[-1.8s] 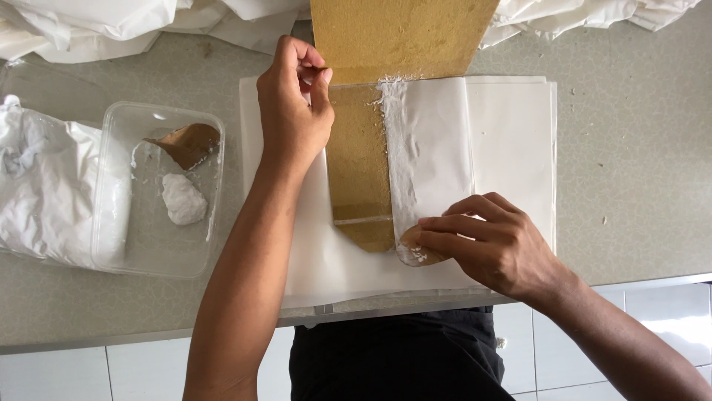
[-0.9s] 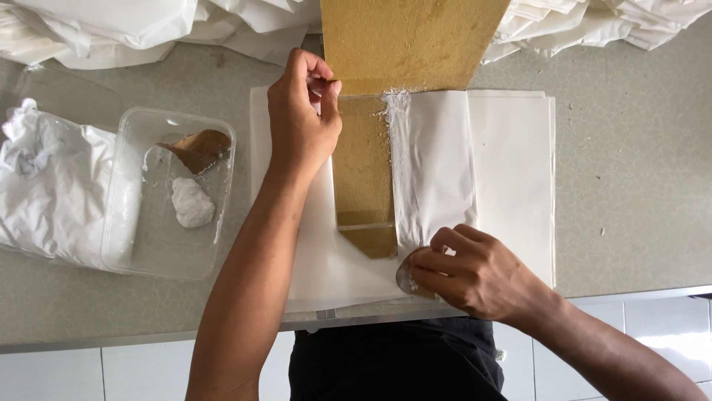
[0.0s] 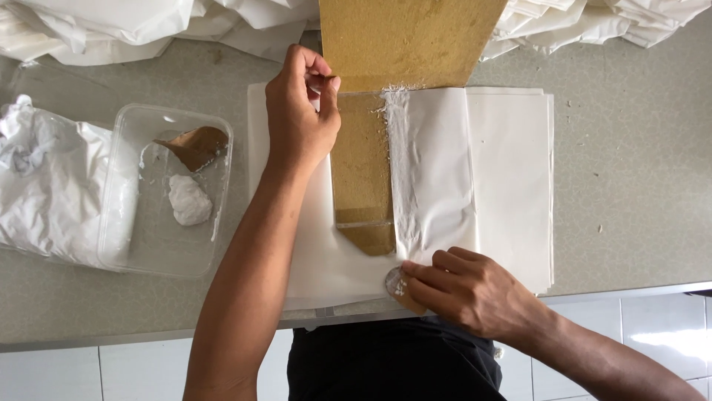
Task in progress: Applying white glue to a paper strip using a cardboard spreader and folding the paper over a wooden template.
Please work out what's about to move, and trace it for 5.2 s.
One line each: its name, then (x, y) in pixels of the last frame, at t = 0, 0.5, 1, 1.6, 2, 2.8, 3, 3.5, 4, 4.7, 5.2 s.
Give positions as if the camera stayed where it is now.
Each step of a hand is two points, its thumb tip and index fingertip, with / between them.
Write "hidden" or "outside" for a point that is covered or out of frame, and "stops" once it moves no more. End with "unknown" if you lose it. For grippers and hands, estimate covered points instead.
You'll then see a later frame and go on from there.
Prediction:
brown cardboard glue spreader: (405, 290) (404, 260) (400, 290) (457, 182) (449, 178) (448, 178) (448, 181) (441, 144) (205, 208) (154, 215) (280, 172)
right hand: (412, 289)/(410, 280) (422, 264)/(398, 253) (422, 286)/(399, 284) (445, 207)/(462, 128) (436, 187)/(446, 129) (455, 180)/(461, 132) (463, 187)/(470, 135) (470, 148)/(481, 132) (226, 202)/(232, 208) (172, 207)/(168, 208) (291, 192)/(304, 171)

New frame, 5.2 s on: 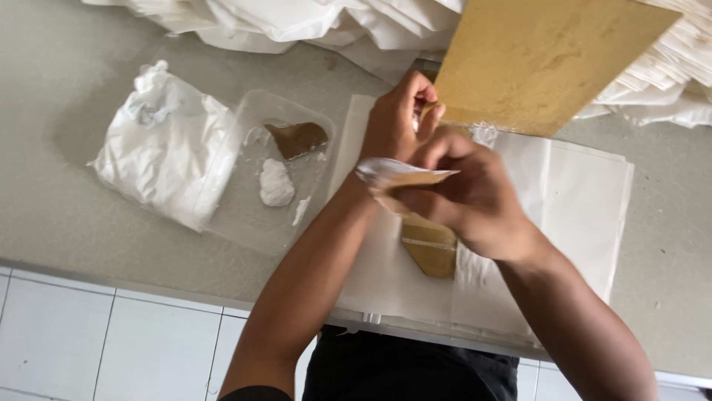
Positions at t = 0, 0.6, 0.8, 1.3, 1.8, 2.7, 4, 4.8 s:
brown cardboard glue spreader: (398, 180) (504, 268) (495, 286) (485, 332) (484, 249) (466, 278) (455, 316) (482, 281)
right hand: (403, 200)/(421, 184) (497, 274)/(503, 262) (511, 280)/(493, 282) (495, 317)/(478, 321) (500, 249)/(498, 231) (486, 282)/(491, 270) (472, 317)/(481, 330) (495, 289)/(484, 248)

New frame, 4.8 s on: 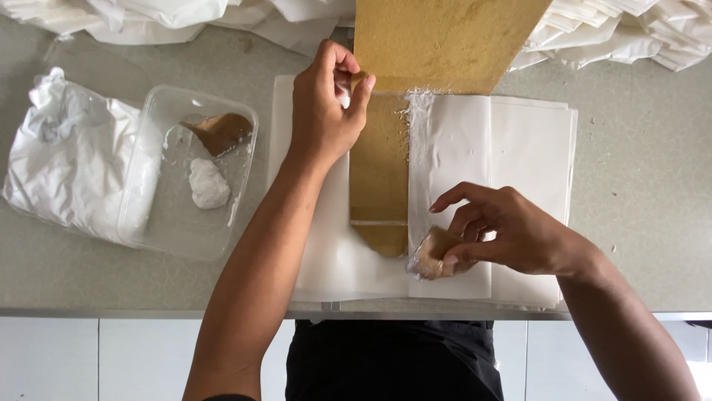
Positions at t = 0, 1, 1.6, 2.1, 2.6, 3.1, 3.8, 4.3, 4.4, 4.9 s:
brown cardboard glue spreader: (434, 253) (438, 248) (421, 240) (444, 232) (422, 260) (440, 226) (414, 272) (410, 297) (439, 260) (464, 114)
white paper sheet: (429, 192) (429, 192) (429, 192) (429, 192) (429, 192) (429, 192) (429, 192) (419, 206) (417, 206) (429, 207)
right hand: (447, 260)/(433, 219) (443, 248)/(434, 220) (421, 247)/(418, 211) (441, 252)/(436, 208) (418, 272)/(419, 236) (437, 241)/(455, 206) (403, 276)/(421, 255) (407, 313)/(415, 283) (418, 278)/(432, 260) (476, 113)/(484, 112)

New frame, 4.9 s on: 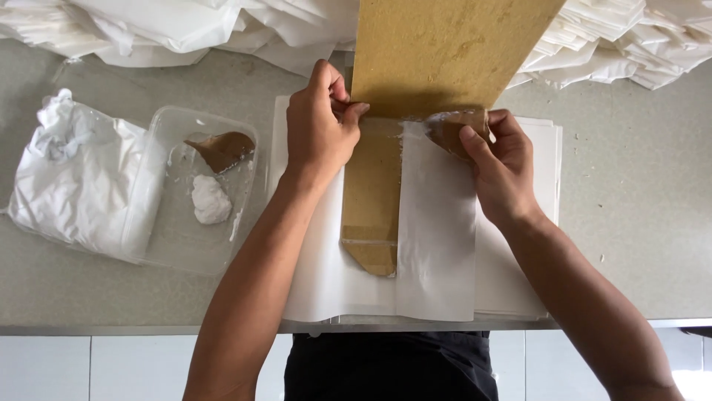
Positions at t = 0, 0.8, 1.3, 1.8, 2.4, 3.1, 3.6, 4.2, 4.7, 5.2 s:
brown cardboard glue spreader: (456, 131) (410, 137) (212, 195) (200, 199) (403, 132) (466, 123) (453, 131) (474, 128) (453, 238) (441, 316)
white paper sheet: (425, 221) (439, 204) stops
left hand: (362, 105)/(339, 100) (370, 103)/(353, 92) (365, 95)/(350, 91) (365, 100)/(351, 91) (359, 88)/(353, 84) (361, 93)/(349, 84) stops
right hand: (468, 131)/(475, 130) (410, 141)/(426, 131) (220, 196)/(215, 196) (208, 201)/(201, 187) (419, 142)/(436, 127) (487, 131)/(485, 131) (476, 137)/(467, 137) (482, 134)/(510, 104) (455, 229)/(467, 243) (437, 307)/(448, 314)

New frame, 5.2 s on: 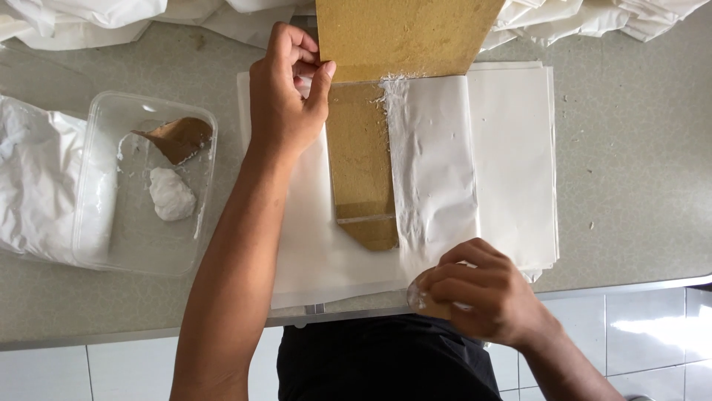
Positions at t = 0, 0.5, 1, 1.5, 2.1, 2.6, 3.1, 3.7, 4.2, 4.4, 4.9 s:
brown cardboard glue spreader: (429, 299) (424, 289) (258, 214) (210, 150) (203, 156) stops
left hand: (329, 64)/(314, 54) (331, 63)/(316, 56) (328, 65)/(315, 57) (333, 58)/(318, 51) (335, 74)/(317, 57) (338, 99)/(313, 39) (306, 87)/(310, 80) (313, 67)/(319, 66) (299, 68)/(303, 79) (312, 80)/(302, 70) (318, 85)/(303, 80)
right hand: (424, 292)/(435, 299) (437, 277)/(420, 277) (278, 207)/(262, 214) (196, 148)/(181, 148) (447, 77)/(464, 86) (448, 83)/(457, 68) (470, 60)/(474, 66) (470, 70)/(462, 68) (444, 96)/(470, 91) (442, 87)/(460, 71) (444, 81)/(465, 66)

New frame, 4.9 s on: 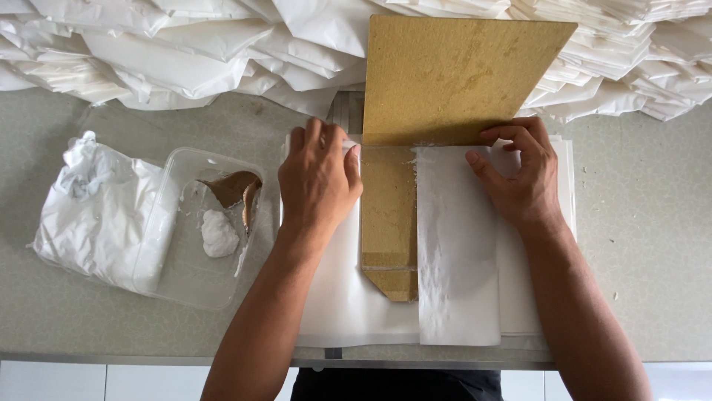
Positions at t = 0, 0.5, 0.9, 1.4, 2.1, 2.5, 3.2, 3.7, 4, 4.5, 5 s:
white paper sheet: (443, 245) (446, 250) (450, 253) (453, 259) (440, 266) (448, 262) (433, 266) stops
left hand: (353, 149)/(341, 144) (367, 144)/(338, 148) (353, 173)/(326, 158) (336, 153)/(324, 137) (404, 145)/(395, 144) (333, 144)/(319, 135) (311, 143)/(295, 133) (312, 145)/(296, 136) (357, 141)/(344, 135) (406, 155)/(396, 160) (399, 154)/(389, 162)
right hand: (467, 151)/(487, 139) (467, 151)/(486, 140) (466, 159)/(487, 140) (469, 155)/(483, 141) (455, 167)/(467, 149) (455, 170)/(466, 150) (492, 146)/(481, 147) (490, 145)/(476, 145) (447, 166)/(468, 144) (432, 183)/(460, 157) (432, 189)/(455, 160)

